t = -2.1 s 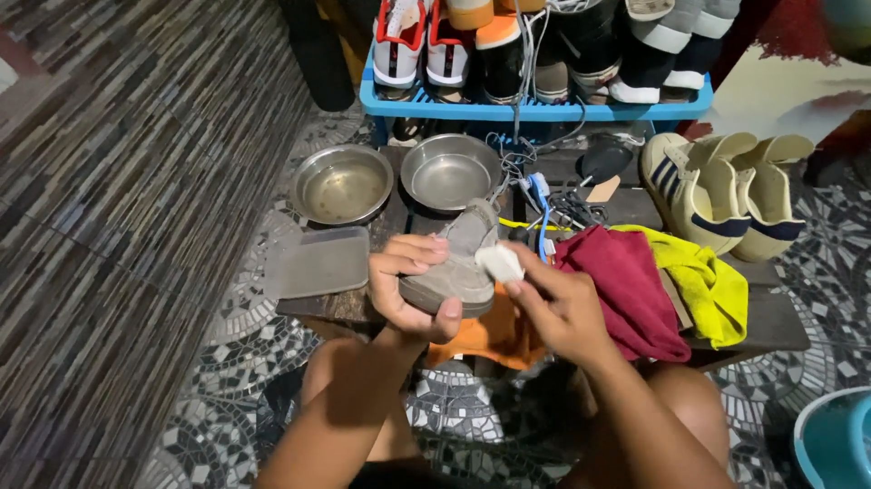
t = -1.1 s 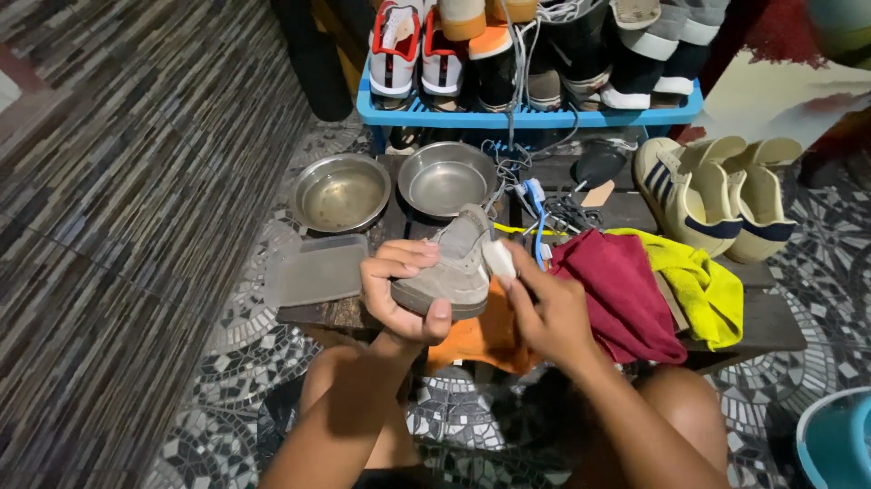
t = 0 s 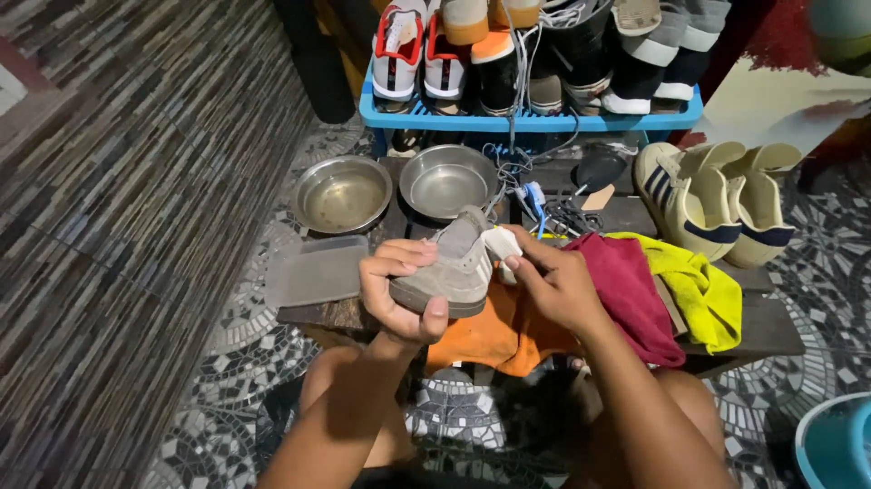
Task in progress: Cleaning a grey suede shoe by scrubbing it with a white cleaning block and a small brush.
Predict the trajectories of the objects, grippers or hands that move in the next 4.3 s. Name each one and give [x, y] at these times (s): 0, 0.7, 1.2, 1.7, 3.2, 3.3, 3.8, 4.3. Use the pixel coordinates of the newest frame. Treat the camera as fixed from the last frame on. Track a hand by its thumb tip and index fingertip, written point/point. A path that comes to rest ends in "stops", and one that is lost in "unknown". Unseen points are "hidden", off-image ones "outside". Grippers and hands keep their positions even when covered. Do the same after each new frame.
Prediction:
grey suede shoe with white stripes: [449, 272] [429, 254] [404, 253] [415, 260] [443, 250] stops
small brush with white head and black handle: [517, 257] [539, 271] stops
white cleaning block: [508, 274] [508, 274] [508, 274] [503, 268] [499, 277] [493, 285] [489, 276] [491, 275]
left hand: [446, 300]/[413, 277] [383, 269]/[363, 250] [324, 245]/[320, 240] [341, 245]/[336, 239] [472, 268]/[408, 218] [467, 263]/[405, 216] [456, 257]/[397, 214] [467, 269]/[410, 214]
right hand: [508, 262]/[501, 226] [527, 290]/[532, 257] [527, 280]/[532, 248] [514, 292]/[514, 254] [494, 282]/[488, 269] [490, 289]/[484, 277] [485, 281]/[481, 267] [490, 278]/[486, 266]

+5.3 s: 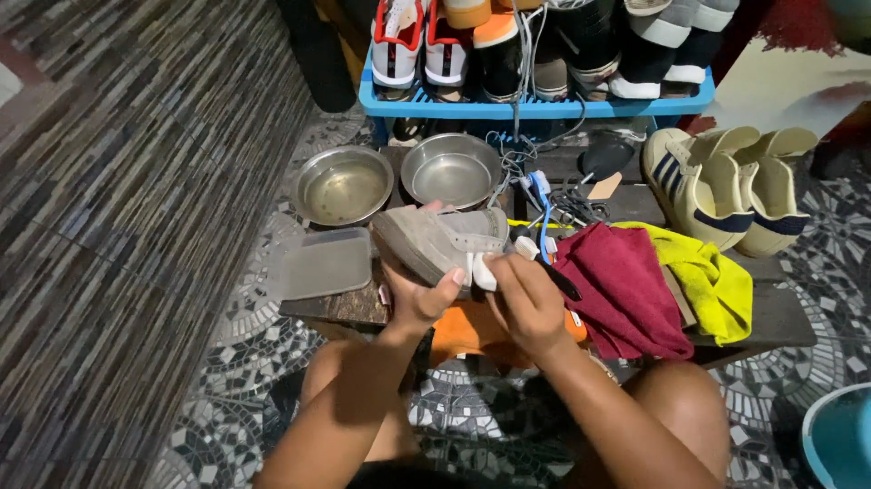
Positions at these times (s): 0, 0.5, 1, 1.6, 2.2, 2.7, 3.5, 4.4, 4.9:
left hand: [467, 271]/[417, 215] [453, 266]/[419, 209] [461, 265]/[431, 205] [458, 268]/[416, 208] [462, 271]/[416, 208] [456, 257]/[413, 207] [463, 262]/[407, 196] [460, 265]/[415, 204] [460, 265]/[419, 204]
right hand: [488, 270]/[485, 260] [485, 274]/[483, 271] [488, 280]/[487, 268] [494, 259]/[480, 249] [501, 259]/[482, 253] [497, 281]/[477, 273] [496, 277]/[492, 258] [500, 254]/[482, 243] [500, 258]/[486, 246]

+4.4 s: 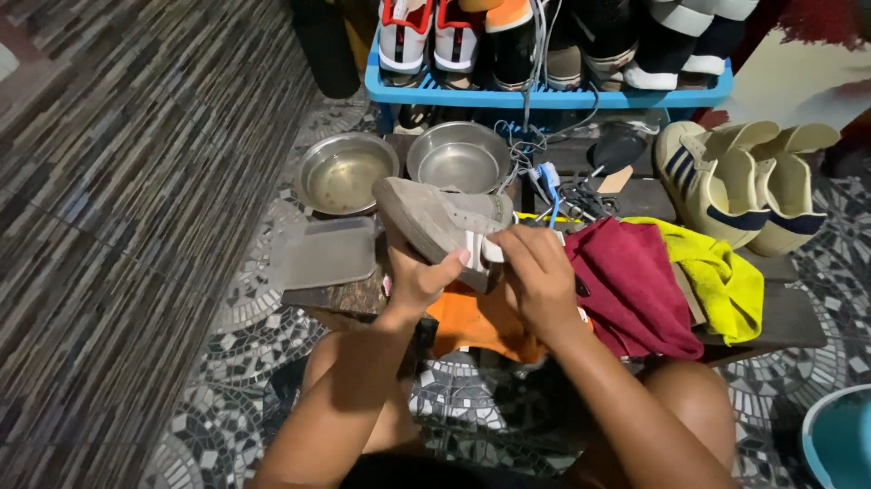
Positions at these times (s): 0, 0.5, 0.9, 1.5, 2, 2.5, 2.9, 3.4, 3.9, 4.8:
grey suede shoe with white stripes: [444, 227] [447, 226] [446, 226] [446, 224] [449, 225] [441, 222] [440, 221] [441, 224] [419, 220] [429, 240]
small brush with white head and black handle: [554, 260] [554, 260] [554, 260] [554, 260] [554, 260] [554, 260] [554, 260] [554, 260] [554, 260] [537, 249]
white cleaning block: [491, 251] [495, 252] [493, 252] [495, 266] [501, 261] [496, 259] [496, 257] [496, 267] [493, 293] [501, 283]
left hand: [468, 257]/[423, 194] [468, 258]/[427, 193] [477, 256]/[438, 193] [463, 254]/[427, 197] [470, 249]/[435, 196] [467, 246]/[422, 193] [466, 247]/[414, 194] [470, 251]/[417, 200] [448, 230]/[367, 182] [430, 260]/[377, 219]
right hand: [509, 247]/[492, 236] [510, 252]/[495, 239] [508, 250]/[495, 237] [507, 261]/[493, 250] [508, 259]/[497, 245] [500, 259]/[494, 245] [500, 256]/[496, 243] [499, 267]/[499, 252] [490, 303]/[492, 280] [530, 261]/[525, 249]

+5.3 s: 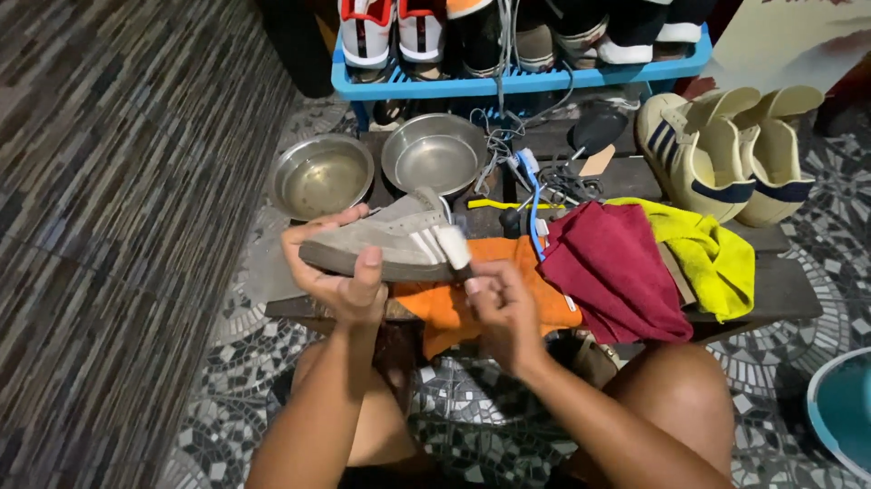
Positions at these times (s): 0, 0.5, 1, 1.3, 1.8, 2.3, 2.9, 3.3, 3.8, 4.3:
small brush with white head and black handle: [464, 270] [468, 271] [461, 272] [465, 269] [460, 275] [458, 278] [484, 265] [457, 276] [454, 269] [451, 257]
right hand: [469, 279]/[468, 264] [473, 280]/[472, 271] [470, 279]/[467, 270] [475, 274]/[470, 268] [473, 283]/[467, 275] [470, 286]/[466, 275] [501, 273]/[497, 260] [474, 286]/[472, 275] [465, 277]/[462, 269] [463, 261]/[460, 257]

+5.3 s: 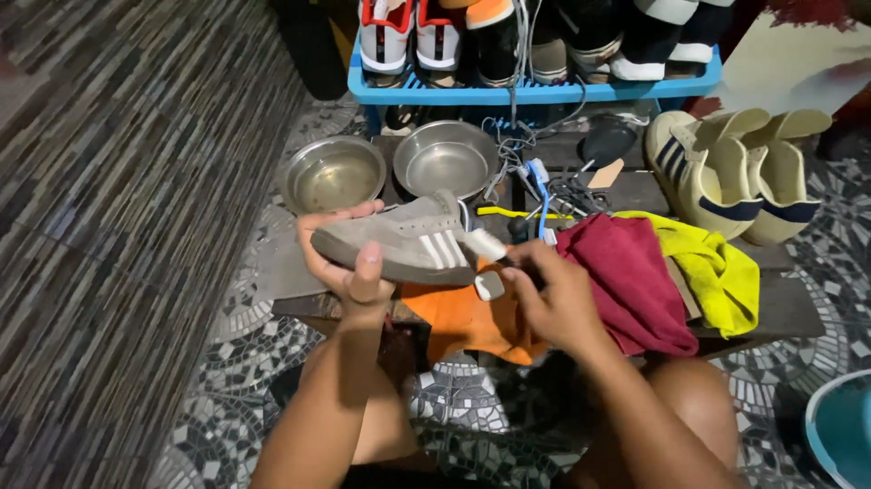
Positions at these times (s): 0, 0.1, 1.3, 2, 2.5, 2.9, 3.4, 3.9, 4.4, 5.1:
grey suede shoe with white stripes: [397, 243] [398, 244] [405, 250] [402, 249] [416, 252] [429, 259] [428, 264] [431, 264] [430, 262] [437, 265]
small brush with white head and black handle: [508, 259] [494, 255] [497, 266] [500, 281] [482, 259] [495, 246] [487, 258] [485, 282] [516, 295] [535, 281]
left hand: [373, 243]/[347, 223] [371, 246]/[346, 223] [402, 255]/[361, 234] [393, 254]/[358, 232] [426, 266]/[374, 243] [456, 286]/[390, 252] [467, 299]/[402, 260] [451, 303]/[395, 256] [455, 313]/[397, 256] [461, 321]/[403, 259]
right hand: [507, 272]/[509, 263] [496, 264]/[493, 253] [491, 266]/[488, 261] [499, 278]/[492, 275] [490, 275]/[479, 246] [501, 263]/[497, 234] [494, 275]/[488, 242] [497, 287]/[490, 291] [538, 302]/[515, 290] [558, 299]/[541, 271]

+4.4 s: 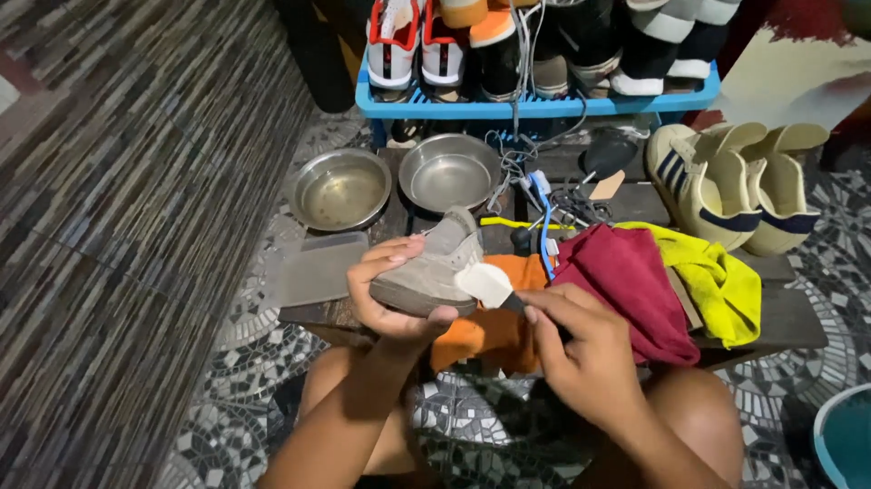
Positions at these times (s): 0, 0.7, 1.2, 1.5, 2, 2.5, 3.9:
grey suede shoe with white stripes: [430, 270] [437, 273] [439, 276] [440, 275] [439, 275] [434, 270] [414, 244]
small brush with white head and black handle: [514, 303] [533, 290] [515, 304] [511, 304] [523, 293] [504, 300] [521, 283]
left hand: [454, 319]/[399, 264] [460, 327]/[405, 268] [467, 323]/[406, 267] [469, 326]/[409, 269] [464, 323]/[402, 268] [459, 318]/[399, 263] [456, 267]/[374, 204]
right hand: [535, 310]/[513, 298] [555, 307]/[539, 279] [542, 327]/[518, 296] [544, 335]/[519, 294] [537, 321]/[532, 285] [525, 325]/[506, 291] [520, 278]/[538, 277]

